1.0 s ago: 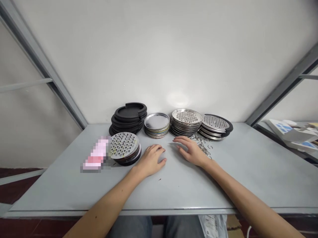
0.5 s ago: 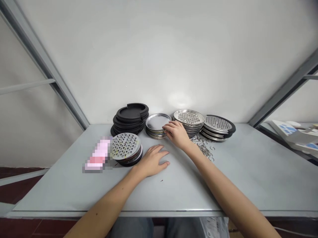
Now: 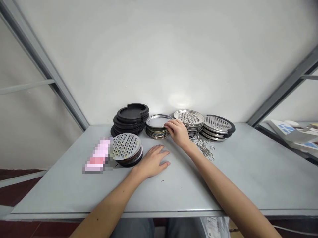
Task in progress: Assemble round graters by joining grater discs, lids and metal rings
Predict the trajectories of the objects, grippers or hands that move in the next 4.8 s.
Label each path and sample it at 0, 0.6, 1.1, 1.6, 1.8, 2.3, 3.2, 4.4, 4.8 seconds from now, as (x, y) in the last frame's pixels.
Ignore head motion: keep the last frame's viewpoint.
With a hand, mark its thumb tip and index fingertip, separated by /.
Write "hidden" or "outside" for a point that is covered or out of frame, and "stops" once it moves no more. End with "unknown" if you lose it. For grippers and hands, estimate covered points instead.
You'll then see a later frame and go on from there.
shiny silver round metal lid: (159, 121) (180, 134) (174, 148) (172, 155) (171, 155) (172, 155) (171, 157) (172, 155) (172, 154)
left hand: (169, 163)/(170, 153) (168, 152)/(160, 136) (175, 168)/(167, 142) (170, 173)/(165, 144) (169, 173)/(164, 144) (170, 173)/(167, 147) (172, 176)/(167, 150) (169, 170)/(166, 150) (168, 166)/(170, 155)
right hand: (167, 126)/(163, 126) (202, 131)/(197, 131) (190, 153)/(185, 154) (184, 154)/(180, 146) (182, 163)/(177, 144) (182, 157)/(178, 146) (182, 161)/(178, 152) (182, 167)/(179, 149) (183, 168)/(179, 148)

